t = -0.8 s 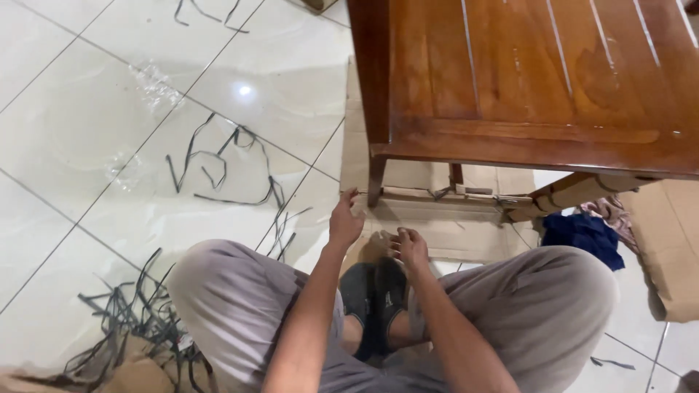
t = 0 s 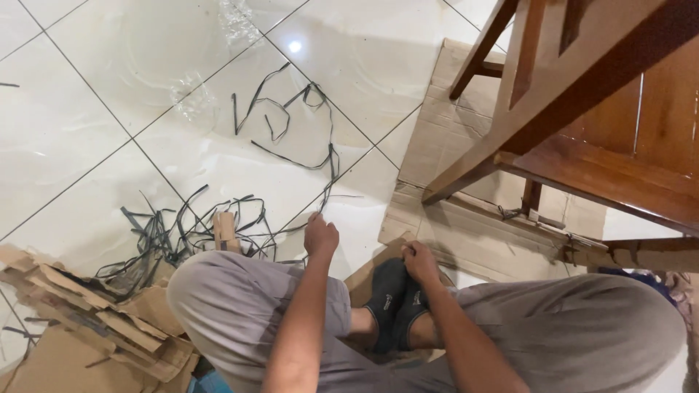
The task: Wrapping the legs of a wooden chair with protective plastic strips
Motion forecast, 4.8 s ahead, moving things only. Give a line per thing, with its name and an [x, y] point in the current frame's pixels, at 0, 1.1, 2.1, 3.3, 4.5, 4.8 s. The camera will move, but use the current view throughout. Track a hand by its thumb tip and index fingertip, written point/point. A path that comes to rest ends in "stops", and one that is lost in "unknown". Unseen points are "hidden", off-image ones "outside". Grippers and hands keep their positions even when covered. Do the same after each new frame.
black plastic strip: [321, 211] [303, 195] [447, 227] [479, 238] [486, 227] [489, 222]
left hand: [329, 225]/[321, 217] [304, 190]/[302, 186] [437, 214]/[437, 207] [479, 208]/[480, 206] [476, 217]/[481, 206] [478, 226]/[477, 217]
right hand: [402, 248]/[403, 247] [399, 246]/[400, 244] [440, 233]/[438, 241] [466, 219]/[463, 220] [466, 233]/[466, 229] [469, 232]/[466, 228]

